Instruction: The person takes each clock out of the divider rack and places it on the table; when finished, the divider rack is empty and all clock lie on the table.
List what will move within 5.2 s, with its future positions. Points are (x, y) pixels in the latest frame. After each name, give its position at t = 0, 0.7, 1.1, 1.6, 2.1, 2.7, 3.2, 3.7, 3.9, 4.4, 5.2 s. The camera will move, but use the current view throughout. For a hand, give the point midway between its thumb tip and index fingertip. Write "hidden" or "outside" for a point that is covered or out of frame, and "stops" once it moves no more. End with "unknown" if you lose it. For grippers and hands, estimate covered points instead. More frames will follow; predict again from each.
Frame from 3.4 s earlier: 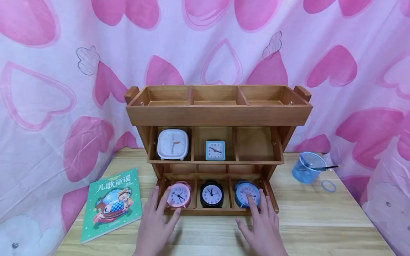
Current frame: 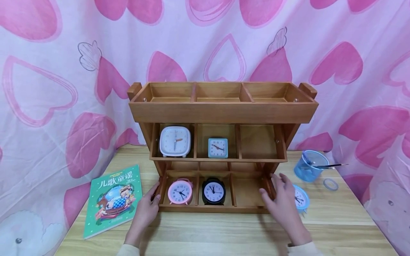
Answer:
black round alarm clock: (213, 191) (213, 192) (213, 191) (212, 188) (245, 191) (321, 195) (324, 202) stops
right hand: (267, 184) (211, 194) (207, 195) (207, 191) (241, 193) (321, 194) (324, 199) (321, 198) (323, 192) (256, 183) (174, 193)

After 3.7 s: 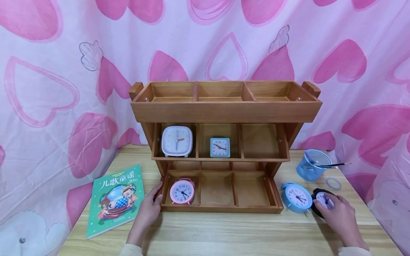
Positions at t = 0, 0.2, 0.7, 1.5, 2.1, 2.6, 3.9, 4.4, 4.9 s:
pink round alarm clock: (182, 192) (182, 192) (182, 192) (180, 191) (180, 189) (179, 186) (345, 223) (344, 234) (350, 238)
right hand: (324, 198) (326, 192) (258, 183) (176, 193) (174, 194) (173, 189) (340, 219) (342, 234) unknown

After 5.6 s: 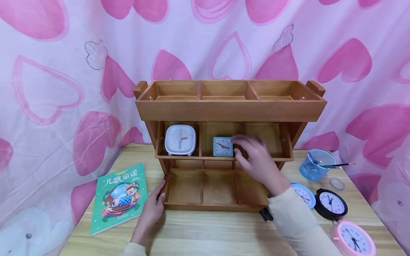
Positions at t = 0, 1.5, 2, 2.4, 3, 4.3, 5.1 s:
small teal square clock: (223, 146) (222, 147) (247, 155) (292, 192) (309, 232) hidden (307, 231)
right hand: (235, 147) (226, 142) (256, 150) (299, 184) (313, 223) (250, 169) (187, 127)

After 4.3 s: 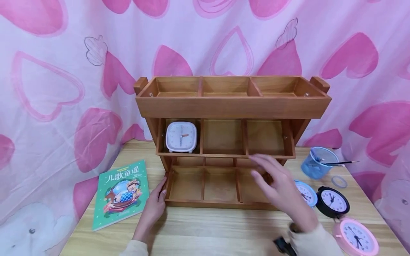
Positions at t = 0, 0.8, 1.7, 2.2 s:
right hand: (252, 167) (188, 124) (186, 127) (194, 123)

